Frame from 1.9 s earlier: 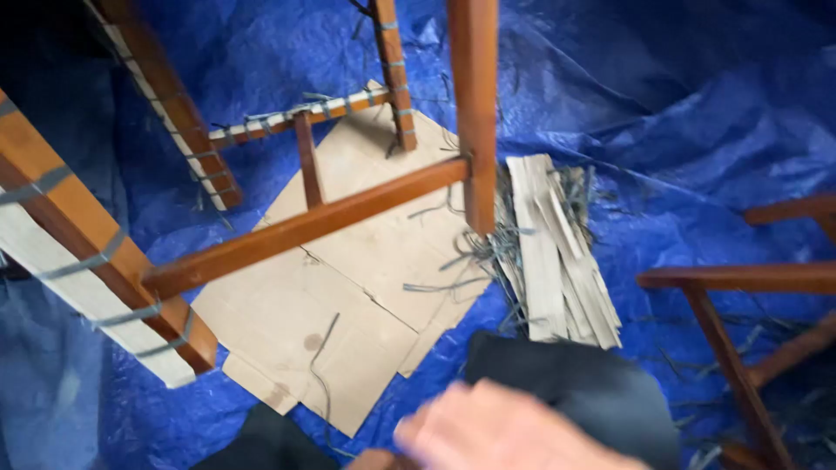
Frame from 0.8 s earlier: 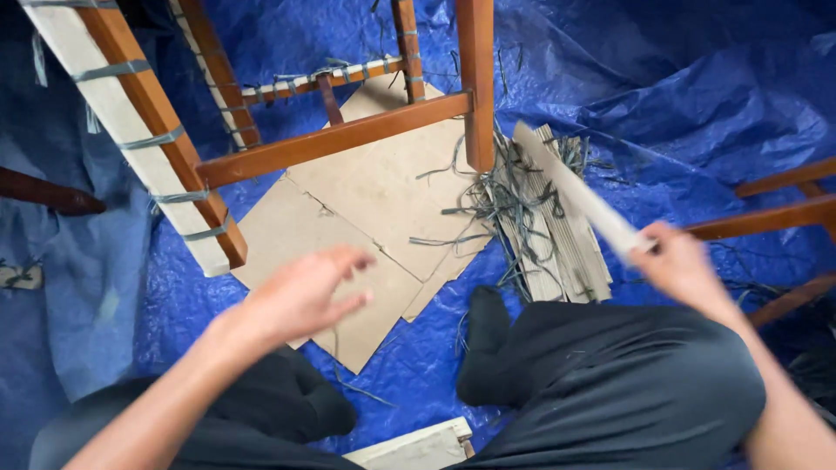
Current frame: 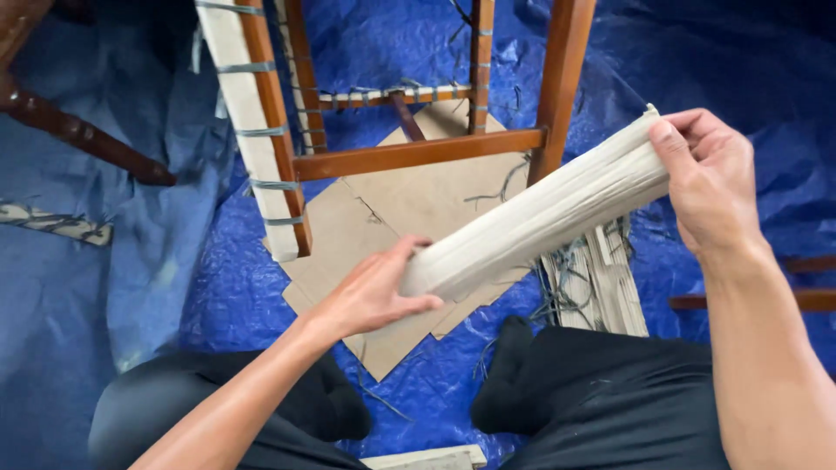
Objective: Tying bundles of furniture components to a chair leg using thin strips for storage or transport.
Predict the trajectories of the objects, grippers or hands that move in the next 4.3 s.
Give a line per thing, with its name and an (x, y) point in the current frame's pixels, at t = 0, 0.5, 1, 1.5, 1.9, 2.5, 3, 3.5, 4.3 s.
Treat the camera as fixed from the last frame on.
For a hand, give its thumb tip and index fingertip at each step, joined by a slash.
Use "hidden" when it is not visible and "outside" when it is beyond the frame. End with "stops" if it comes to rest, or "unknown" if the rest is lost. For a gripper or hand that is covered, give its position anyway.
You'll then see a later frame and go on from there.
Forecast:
long folded white cardboard strip: (538, 215) (474, 171) (425, 143) (416, 152) (439, 143) (500, 81) (563, 104) (686, 114) (636, 99)
left hand: (442, 306)/(428, 239) (368, 217)/(370, 155) (340, 134)/(353, 118) (344, 134)/(361, 122) (369, 163)/(365, 130) (426, 174)/(418, 169) (505, 186)/(496, 176) (417, 239)/(412, 223) (477, 334)/(476, 325)
right hand: (657, 127)/(651, 129) (623, 101)/(641, 95) (526, 127)/(534, 102) (498, 156)/(502, 117) (516, 137)/(528, 112) (534, 157)/(505, 150) (583, 119)/(578, 105) (717, 108)/(724, 93) (671, 109)/(647, 114)

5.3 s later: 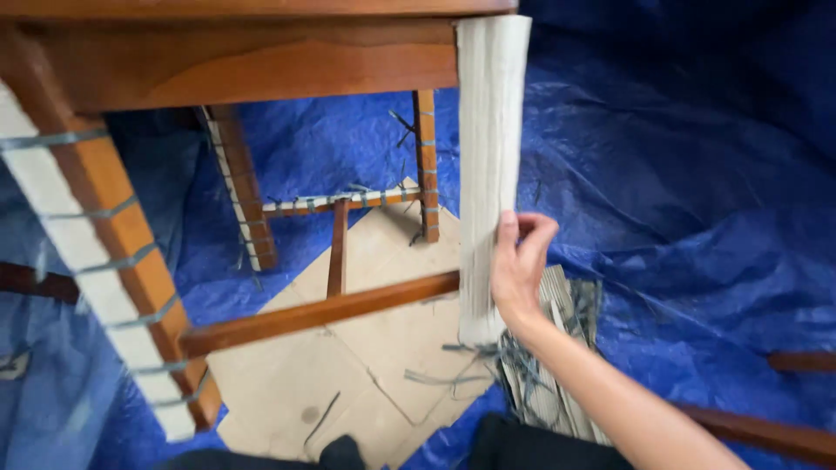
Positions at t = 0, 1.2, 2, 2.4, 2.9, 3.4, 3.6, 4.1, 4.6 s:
long folded white cardboard strip: (489, 176) (458, 158) (459, 143) (458, 137) (456, 138) (458, 148) stops
thin grey tying strip: hidden (515, 267) (511, 210) (520, 184) (495, 162) hidden hidden hidden (483, 200)
left hand: outside (471, 177)/(448, 166) (473, 180)/(450, 165) (473, 180)/(448, 168) (469, 186)/(450, 173) (472, 193)/(466, 182) (472, 193)/(465, 180) (471, 196)/(456, 174) (475, 201)/(438, 167)
right hand: (512, 211)/(514, 218) (511, 259)/(516, 265) (525, 211)/(522, 209) (521, 153)/(511, 146) (491, 151)/(488, 156) (449, 170)/(448, 166) (447, 162)/(441, 164) (469, 174)/(460, 187) (490, 193)/(487, 218)

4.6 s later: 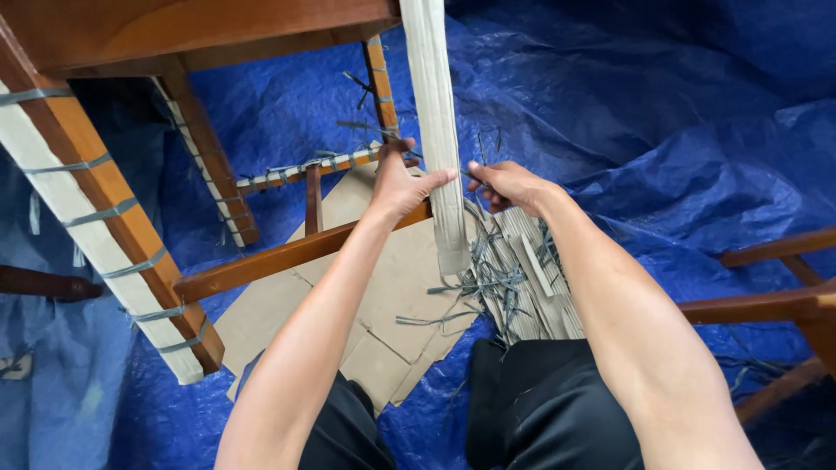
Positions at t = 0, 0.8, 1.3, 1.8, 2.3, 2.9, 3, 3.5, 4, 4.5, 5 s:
long folded white cardboard strip: (435, 115) (435, 118) (441, 114) (437, 117) (433, 120) (437, 112) (432, 135) (439, 122) (439, 127) (443, 135) (431, 123)
thin grey tying strip: (462, 174) (451, 196) (441, 194) (428, 203) (390, 188) (365, 180) (397, 157) (452, 188) (452, 192) (450, 196) (444, 184)
left hand: (454, 175)/(412, 142) (448, 194)/(398, 165) (429, 187)/(417, 194) (425, 212)/(418, 217) (456, 247)/(450, 239) (452, 211)/(445, 202) (444, 195)/(438, 196) (433, 173)/(431, 187) (432, 169)/(433, 188) (418, 174)/(418, 185) (428, 188)/(422, 195)
right hand: (470, 166)/(469, 192) (456, 199)/(467, 182) (457, 182)/(441, 180) (423, 178)/(428, 179) (389, 172)/(396, 171) (366, 150)/(366, 150) (416, 102)/(416, 108) (439, 170)/(428, 181) (435, 157)/(420, 166) (449, 179)/(447, 187) (467, 183)/(464, 207)

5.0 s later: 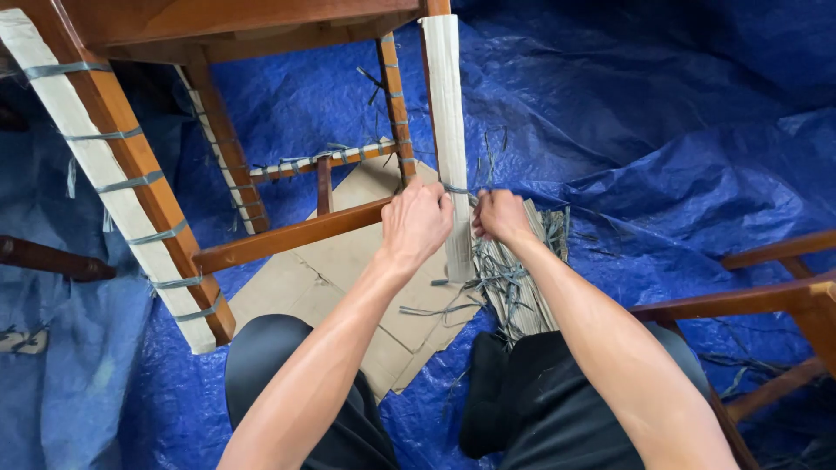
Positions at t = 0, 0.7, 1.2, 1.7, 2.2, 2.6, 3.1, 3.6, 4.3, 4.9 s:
long folded white cardboard strip: (448, 131) (458, 133) (460, 135) (461, 120) (458, 115) (456, 113) (455, 102) (453, 100) (458, 108) (458, 108)
thin grey tying strip: (458, 191) (474, 176) (466, 194) (457, 183) (454, 181) (455, 174) (464, 151) (461, 155) (461, 155) (452, 162)
left hand: (444, 193)/(437, 200) (469, 182)/(473, 165) (471, 179)/(474, 171) (466, 175)/(468, 169) (462, 174)/(465, 167) (456, 170)/(460, 160) (460, 169)/(453, 160) (466, 152)/(460, 149) (440, 194)/(434, 189) (447, 165)/(452, 155)
right hand: (481, 191)/(477, 213) (470, 174)/(480, 180) (495, 279)/(470, 285) (475, 246)/(454, 238) (485, 226)/(490, 222) (472, 166)/(467, 157) (469, 148)/(463, 148) (454, 160)/(451, 152) (460, 152)/(458, 162) (455, 166)/(455, 164)

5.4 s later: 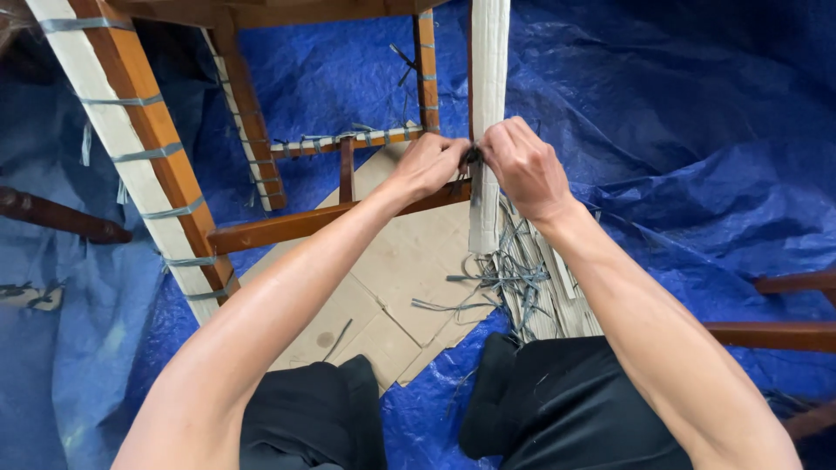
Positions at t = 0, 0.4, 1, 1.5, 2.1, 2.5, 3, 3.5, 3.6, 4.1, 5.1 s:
thin grey tying strip: (474, 157) (476, 154) (480, 145) (472, 154) (481, 138) (473, 140) (477, 152) (479, 135) (481, 138) (483, 139) (484, 145)
left hand: (469, 142)/(459, 166) (479, 126)/(475, 163) (454, 137)/(448, 151) (437, 114)/(449, 131) (480, 153)/(468, 150) (470, 150)/(457, 150) (481, 158)/(469, 154) (481, 140)/(468, 131) (474, 148)/(464, 139) (467, 159)/(469, 147) (475, 161)/(474, 152)
right hand: (481, 153)/(487, 148) (482, 151)/(484, 145) (509, 152)/(507, 147) (522, 171)/(517, 170) (493, 137)/(496, 135) (480, 163)/(479, 153) (482, 149)/(483, 146) (476, 154)/(477, 149) (477, 150)/(479, 150) (476, 143)/(484, 150) (479, 145)/(480, 140)

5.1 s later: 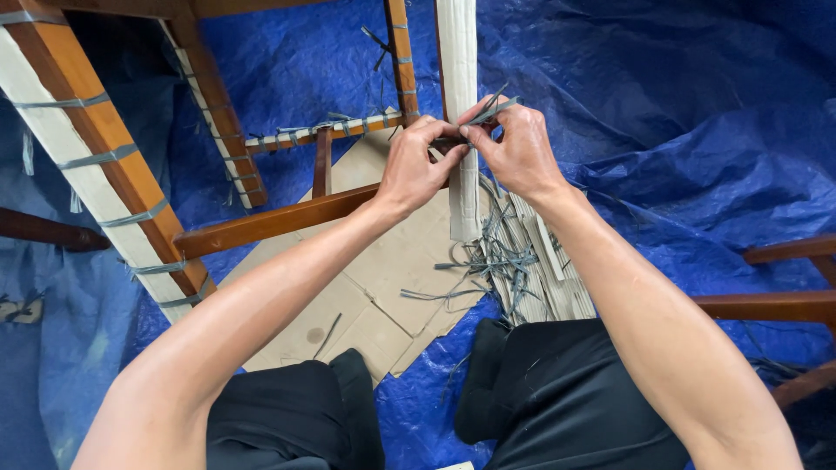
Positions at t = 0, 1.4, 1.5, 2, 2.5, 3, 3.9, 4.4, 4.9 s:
left hand: (461, 144)/(461, 135) (455, 145)/(447, 141) (458, 144)/(453, 140) (457, 138)/(453, 135) (455, 127)/(454, 127) (456, 124)/(454, 126) (458, 136)/(445, 129) (455, 144)/(442, 126) (456, 144)/(447, 125)

